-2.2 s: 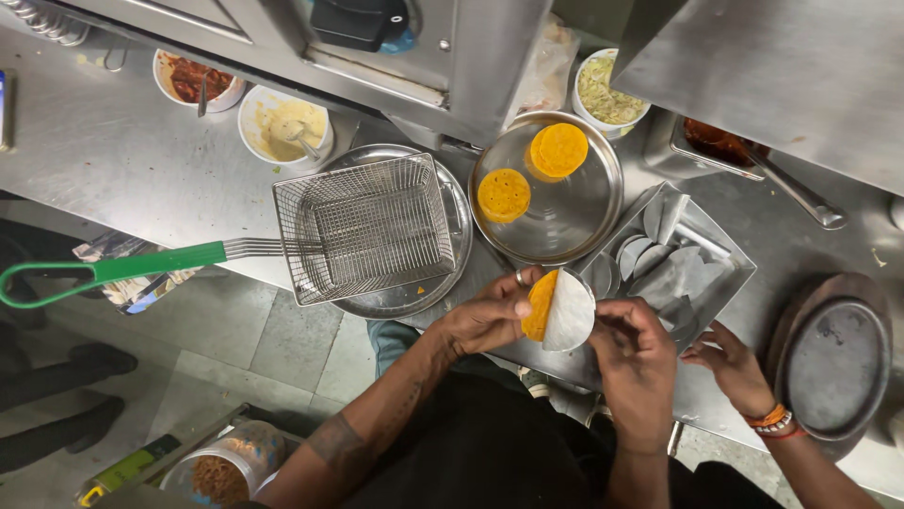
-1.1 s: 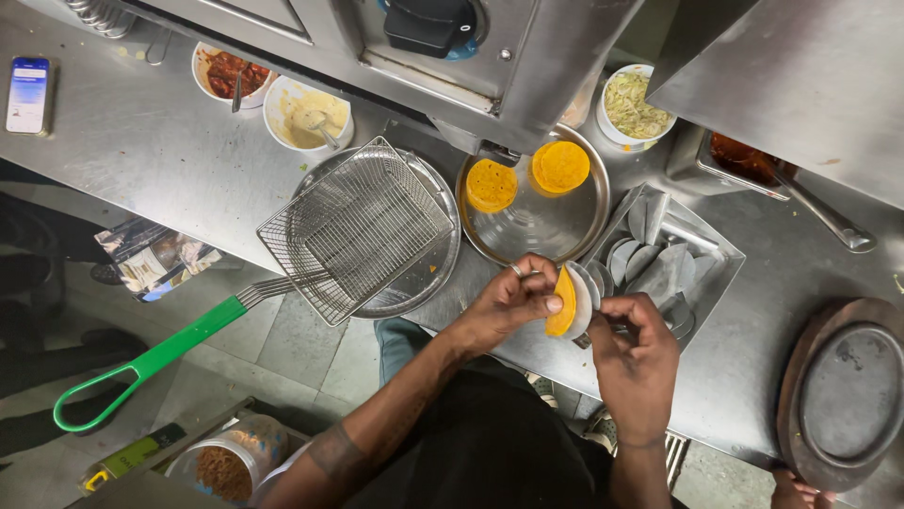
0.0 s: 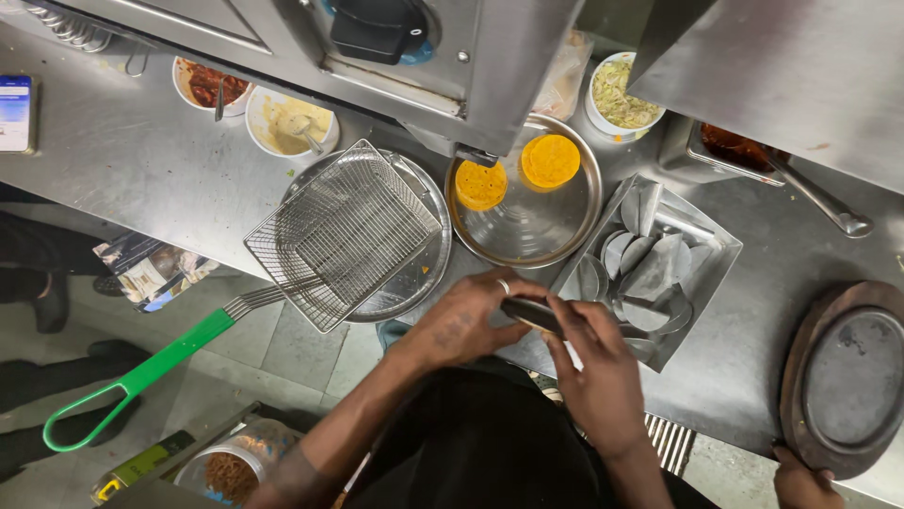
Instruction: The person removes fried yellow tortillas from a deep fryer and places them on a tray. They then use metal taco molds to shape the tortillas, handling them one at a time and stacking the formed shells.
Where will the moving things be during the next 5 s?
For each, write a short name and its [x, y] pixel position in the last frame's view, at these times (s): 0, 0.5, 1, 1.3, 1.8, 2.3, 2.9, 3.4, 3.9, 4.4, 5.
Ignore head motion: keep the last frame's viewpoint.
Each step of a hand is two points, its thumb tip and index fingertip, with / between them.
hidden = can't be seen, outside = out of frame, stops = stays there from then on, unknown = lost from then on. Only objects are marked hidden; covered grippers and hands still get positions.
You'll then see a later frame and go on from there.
yellow tortilla: [531, 322] [503, 334] [483, 331] [482, 335] [487, 333] [510, 328] [561, 321] [527, 333] [522, 346] [514, 348] [507, 356]
folded metal taco mold: [533, 312] [505, 327] [480, 323] [479, 326] [486, 323] [510, 318] [559, 311] [523, 325] [522, 339] [514, 342] [509, 348]
yellow tortilla: [549, 158] [549, 158] [549, 158] [535, 144] [574, 168] [597, 276] [636, 300] [625, 306] [577, 310] [555, 313] [547, 312]
folded metal taco mold: [590, 279] [590, 279] [590, 279] [590, 279] [590, 279] [581, 281] [571, 284] [549, 299] [545, 312] [537, 316] [535, 317]
left hand: [523, 336]/[545, 292] [496, 339]/[508, 313] [470, 337]/[468, 311] [469, 342]/[464, 317] [473, 338]/[472, 315] [496, 330]/[504, 303] [539, 322]/[556, 293] [503, 340]/[519, 305] [496, 350]/[521, 316] [491, 353]/[515, 322] [488, 361]/[512, 327]
right hand: [544, 337]/[551, 295] [514, 343]/[513, 307] [559, 183]/[566, 153] [558, 164]/[545, 131] [582, 178]/[584, 166] [591, 282]/[591, 273] [601, 299]/[602, 285] [616, 307]/[621, 290] [586, 309]/[570, 288] [558, 320]/[551, 295] [558, 318]/[549, 290]

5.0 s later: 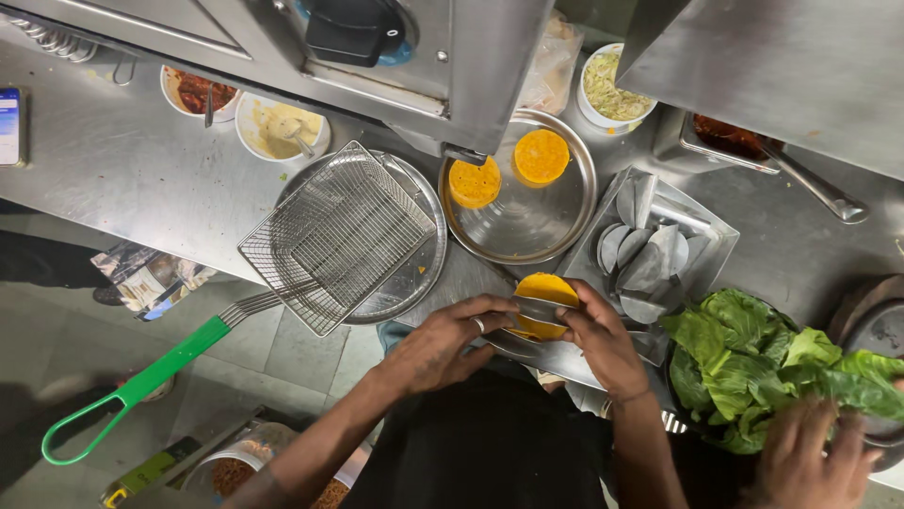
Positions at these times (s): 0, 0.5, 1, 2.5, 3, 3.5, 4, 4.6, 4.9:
folded metal taco mold: [513, 344] [518, 340] [522, 350] [524, 339] [520, 336] [520, 333] [515, 339] [500, 334] [497, 354]
yellow tortilla: [545, 304] [549, 301] [540, 300] [535, 308] [528, 317] [531, 322] [518, 328] [502, 324] [497, 343]
folded metal taco mold: [538, 311] [545, 309] [534, 308] [538, 299] [533, 309] [537, 317] [519, 320] [502, 315] [497, 334]
left hand: [492, 357]/[515, 322] [494, 352]/[516, 320] [499, 358]/[519, 329] [499, 355]/[523, 319] [496, 343]/[518, 317] [500, 341]/[511, 313] [498, 354]/[519, 280] [489, 355]/[497, 303] [486, 377]/[483, 322]
right hand: [562, 311]/[552, 284] [560, 309]/[550, 290] [553, 310]/[544, 293] [544, 319]/[544, 281] [533, 324]/[530, 292] [524, 349]/[535, 299] [513, 357]/[522, 304] [554, 250]/[559, 241] [536, 169]/[545, 119]

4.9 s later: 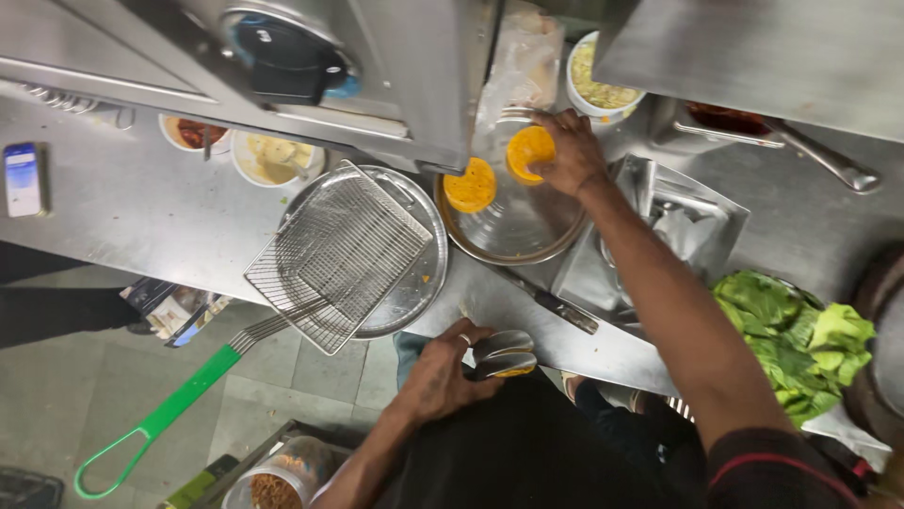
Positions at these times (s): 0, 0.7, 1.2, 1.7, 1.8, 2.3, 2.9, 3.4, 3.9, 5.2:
yellow tortilla: [513, 372] [495, 361] [501, 367] [499, 362] [503, 354] [541, 359] [552, 366] [544, 344] [563, 339] [552, 405]
folded metal taco mold: [506, 363] [490, 353] [495, 359] [494, 352] [498, 344] [538, 348] [550, 356] [540, 332] [563, 326] [550, 392]
yellow tortilla: [504, 352] [488, 342] [493, 348] [492, 342] [498, 333] [540, 336] [552, 345] [543, 322] [570, 316] [558, 381]
folded metal taco mold: [503, 344] [485, 333] [491, 339] [490, 333] [496, 325] [541, 327] [553, 336] [544, 313] [574, 307] [563, 369]
yellow tortilla: [531, 150] [544, 168] [539, 171] [545, 175] [545, 189] [559, 287] [628, 300] [638, 307] [644, 332] [612, 315]
folded metal taco mold: hidden hidden hidden hidden hidden hidden hidden hidden [595, 285] [582, 308]
left hand: [496, 388]/[489, 333] [485, 376]/[475, 324] [489, 383]/[480, 331] [489, 376]/[480, 322] [493, 370]/[486, 317] [528, 371]/[532, 315] [539, 378]/[541, 325] [531, 354]/[538, 300] [542, 347]/[573, 292] [526, 411]/[557, 353]
right hand: [532, 173]/[536, 122] [558, 163]/[568, 146] [550, 176]/[532, 145] [559, 167]/[557, 146] [566, 192]/[563, 158] [561, 293]/[556, 274] [626, 313]/[625, 304] [635, 306]/[634, 293] [621, 326]/[615, 315] [616, 309]/[600, 286]

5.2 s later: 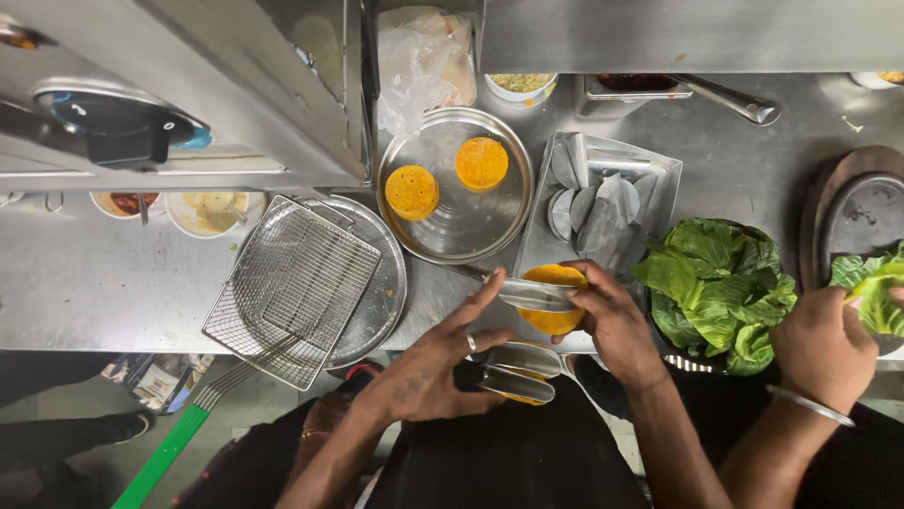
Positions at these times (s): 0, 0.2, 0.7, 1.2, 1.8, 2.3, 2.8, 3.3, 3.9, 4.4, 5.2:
yellow tortilla: [520, 397] [525, 399] [515, 397] [483, 369] [472, 352] [483, 364] [503, 373] [505, 367] [511, 365] [515, 365] [508, 385]
folded metal taco mold: [517, 385] [522, 388] [512, 384] [475, 346] [464, 324] [480, 349] [503, 364] [505, 359] [512, 357] [516, 356] [505, 375]
yellow tortilla: [523, 372] [526, 374] [516, 371] [504, 343] [498, 321] [483, 335] [511, 354] [512, 349] [515, 346] [519, 345] [507, 363]
folded metal taco mold: [525, 359] [529, 361] [517, 359] [498, 323] [490, 305] [482, 323] [513, 346] [513, 340] [515, 338] [518, 336] [506, 353]
yellow tortilla: [552, 298] [544, 300] [547, 304] [544, 329] [534, 329] [543, 308] [520, 311] [517, 313] [522, 317] [524, 317] [508, 340]
folded metal taco mold: [538, 296] [538, 296] [543, 296] [543, 316] [536, 312] [544, 295] [518, 299] [517, 302] [520, 304] [523, 306] [511, 329]
left hand: [497, 407]/[518, 345] [501, 408]/[522, 343] [494, 409]/[511, 343] [469, 381]/[496, 326] [458, 357]/[494, 303] [473, 380]/[480, 314] [481, 382]/[507, 321] [484, 378]/[504, 316] [490, 373]/[501, 321] [495, 376]/[505, 319] [488, 396]/[490, 296]
right hand: [574, 291]/[557, 271] [566, 295]/[548, 276] [564, 296]/[552, 280] [551, 312]/[532, 301] [529, 354]/[523, 291] [551, 321]/[555, 289] [526, 324]/[526, 296] [533, 322]/[529, 291] [525, 332]/[525, 291] [531, 332]/[522, 296] [513, 349]/[512, 309]

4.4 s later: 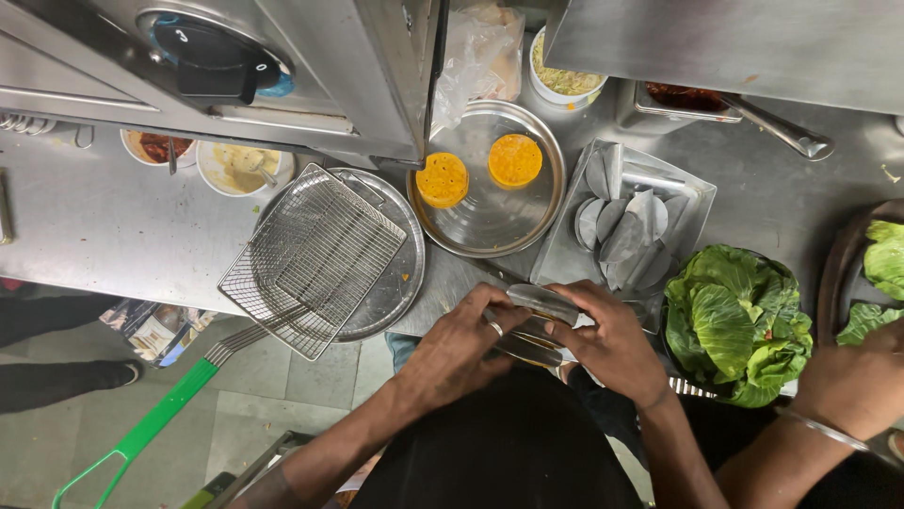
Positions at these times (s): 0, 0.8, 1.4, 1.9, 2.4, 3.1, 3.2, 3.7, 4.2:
yellow tortilla: [528, 359] [517, 378] [492, 362] [474, 367] [479, 361] [487, 358] [488, 357] [507, 345] [514, 337]
folded metal taco mold: [530, 351] [515, 368] [488, 352] [469, 357] [472, 353] [480, 351] [481, 350] [500, 337] [508, 329]
yellow tortilla: [534, 339] [518, 357] [484, 341] [464, 348] [467, 342] [474, 340] [475, 339] [494, 327] [504, 319]
folded metal taco mold: [534, 331] [518, 347] [481, 332] [459, 339] [461, 334] [468, 333] [469, 332] [489, 319] [500, 310]
yellow tortilla: [542, 312] [521, 334] [477, 321] [453, 328] [457, 324] [462, 322] [463, 322] [482, 309] [496, 298]
folded metal taco mold: [542, 301] [526, 323] [473, 312] [448, 320] [452, 316] [458, 314] [459, 314] [478, 301] [491, 288]
yellow tortilla: [514, 160] [514, 160] [514, 160] [514, 160] [512, 159] [515, 163] [515, 165] [533, 183] [596, 261]
left hand: [506, 367]/[523, 313] [495, 387]/[510, 288] [485, 378]/[459, 299] [470, 386]/[431, 312] [472, 379]/[434, 309] [480, 377]/[444, 309] [482, 375]/[444, 305] [501, 362]/[459, 291] [505, 352]/[475, 282]
right hand: [548, 328]/[542, 291] [526, 343]/[529, 304] [576, 231]/[574, 222] [522, 163]/[525, 135] [530, 155]/[526, 134] [539, 156]/[542, 145] [541, 159]/[546, 150] [552, 194]/[563, 173] [614, 290]/[608, 269]

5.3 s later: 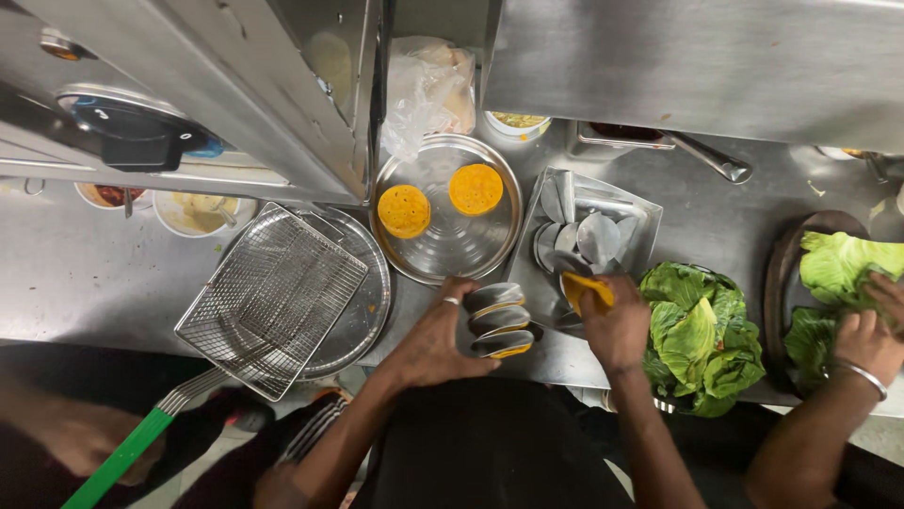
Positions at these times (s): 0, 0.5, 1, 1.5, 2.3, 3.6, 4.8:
yellow tortilla: [508, 351] [528, 345] [522, 344] [511, 337] [478, 335] stops
folded metal taco mold: [503, 342] [522, 333] [516, 332] [505, 323] [471, 317] stops
yellow tortilla: [500, 329] [522, 319] [516, 317] [505, 309] [476, 303] stops
folded metal taco mold: [499, 320] [519, 306] [512, 307] [501, 301] [470, 295] stops
yellow tortilla: [496, 307] [521, 293] [513, 293] [503, 288] [477, 282] stops
folded metal taco mold: [493, 297] [515, 284] [508, 286] [497, 282] [468, 278] stops
yellow tortilla: [586, 291] [574, 315] [569, 311] [530, 292] [526, 293] [525, 299] [525, 302]
folded metal taco mold: [571, 269] [556, 295] [554, 295] [533, 295] [523, 296] stops
left hand: [494, 366]/[478, 283] [515, 364]/[499, 272] [511, 365]/[491, 280] [502, 354]/[487, 281] [477, 346]/[465, 286] [475, 356]/[461, 281] [478, 355]/[464, 284]
right hand: [587, 290]/[597, 280] [567, 313]/[570, 300] [573, 310]/[576, 296] [561, 287]/[542, 276] [548, 294]/[532, 272] [531, 311]/[527, 271] [517, 312]/[516, 282]

